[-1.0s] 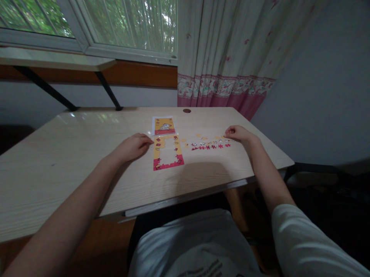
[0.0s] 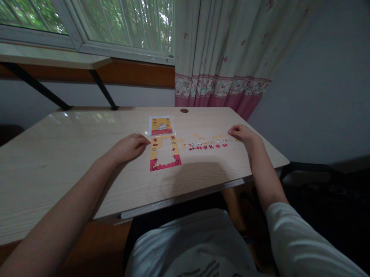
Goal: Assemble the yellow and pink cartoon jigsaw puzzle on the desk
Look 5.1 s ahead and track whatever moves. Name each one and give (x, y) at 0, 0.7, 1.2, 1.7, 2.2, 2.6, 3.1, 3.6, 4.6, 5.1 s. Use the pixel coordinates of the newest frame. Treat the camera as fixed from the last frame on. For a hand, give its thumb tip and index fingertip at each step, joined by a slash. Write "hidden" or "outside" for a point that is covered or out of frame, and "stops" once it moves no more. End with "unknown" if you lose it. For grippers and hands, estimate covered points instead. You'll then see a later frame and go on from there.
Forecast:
yellow jigsaw piece: (202, 138) (202, 138) (202, 138) (203, 138) (179, 143) (160, 148) (162, 141) (162, 142) (162, 145) (160, 148)
left hand: (145, 145)/(150, 145) (145, 145)/(150, 145) (145, 145)/(150, 145) (145, 145)/(150, 145) (150, 146)/(150, 147) (151, 148)/(150, 146) (153, 145)/(154, 145) (159, 143)/(159, 144) (151, 142)/(152, 141) (156, 147)/(153, 137)
right hand: (228, 133)/(230, 134) (229, 134)/(230, 134) (207, 136)/(207, 137) (203, 140)/(204, 140) (178, 145)/(180, 143) (160, 149)/(160, 149) (162, 142)/(160, 140) (159, 139)/(164, 139) (162, 146)/(161, 142) (161, 151)/(161, 149)

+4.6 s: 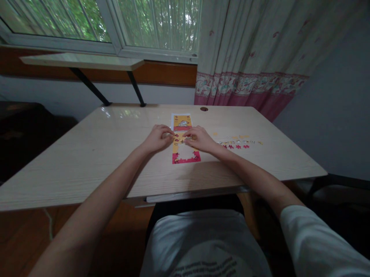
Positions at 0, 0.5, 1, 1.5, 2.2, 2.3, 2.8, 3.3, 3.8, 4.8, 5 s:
right hand: (183, 141)/(183, 138) (182, 146)/(181, 144) (184, 145)/(183, 145) (188, 140)/(187, 142) (200, 132)/(198, 132) (205, 129)/(203, 130) (237, 127)/(235, 128) (249, 129)/(248, 130) (252, 131)/(252, 133) (250, 132)/(249, 134) (237, 131)/(235, 134)

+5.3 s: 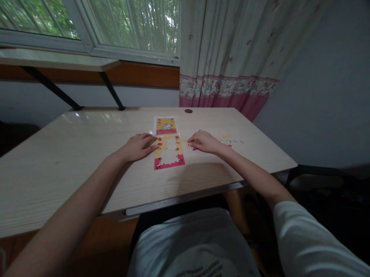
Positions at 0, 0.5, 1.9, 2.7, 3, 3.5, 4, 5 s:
left hand: (157, 146)/(156, 139) (158, 146)/(156, 139) (157, 146)/(157, 139) (158, 159)/(156, 139) (157, 161)/(156, 138) stops
right hand: (191, 144)/(188, 144) (189, 147)/(185, 148) (236, 132)/(237, 134) (234, 135)/(235, 137) stops

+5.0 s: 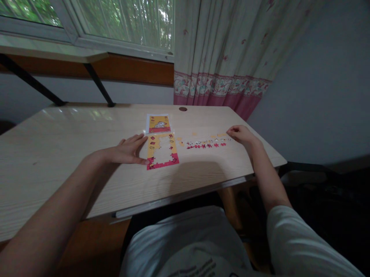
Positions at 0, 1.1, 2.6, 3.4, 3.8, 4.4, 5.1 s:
pink jigsaw piece: (223, 145) (224, 144) (225, 144) (160, 159) stops
right hand: (228, 133)/(228, 134) (225, 147)/(224, 147) (225, 151)/(226, 148) (160, 162)/(158, 162) (161, 160)/(156, 162) (155, 166)/(153, 170) (190, 139)/(187, 141)

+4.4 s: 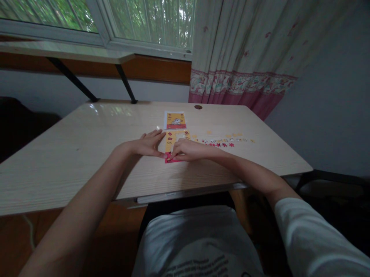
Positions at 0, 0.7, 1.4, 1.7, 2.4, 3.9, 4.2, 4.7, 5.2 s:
pink jigsaw piece: (211, 145) (211, 145) (211, 145) (211, 145) hidden (232, 140) (224, 140) (212, 142) (213, 141)
left hand: (168, 158)/(165, 133) (170, 157)/(168, 132) (173, 155)/(170, 127) (172, 155)/(170, 127) (174, 153)/(172, 128) (172, 152)/(169, 131) stops
right hand: (173, 160)/(170, 163) (205, 136)/(202, 138) (239, 125)/(236, 125) (233, 127)/(231, 128) (199, 144)/(194, 142) (234, 148)/(232, 145) (225, 144)/(223, 144) (213, 147)/(210, 147) (214, 147)/(211, 146)

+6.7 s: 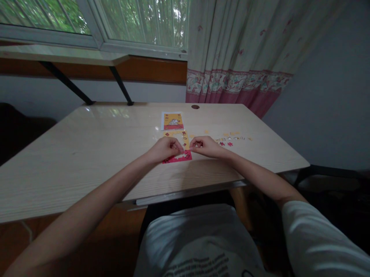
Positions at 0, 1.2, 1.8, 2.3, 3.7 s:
pink jigsaw piece: (188, 150) (185, 155) stops
left hand: (182, 153)/(181, 152) (178, 156)/(181, 158) (165, 143)/(164, 138) (168, 154)/(166, 136) (169, 155)/(169, 135)
right hand: (191, 149)/(191, 149) (192, 154)/(187, 158) (192, 155)/(186, 159) (212, 141)/(209, 142) (229, 147)/(233, 145)

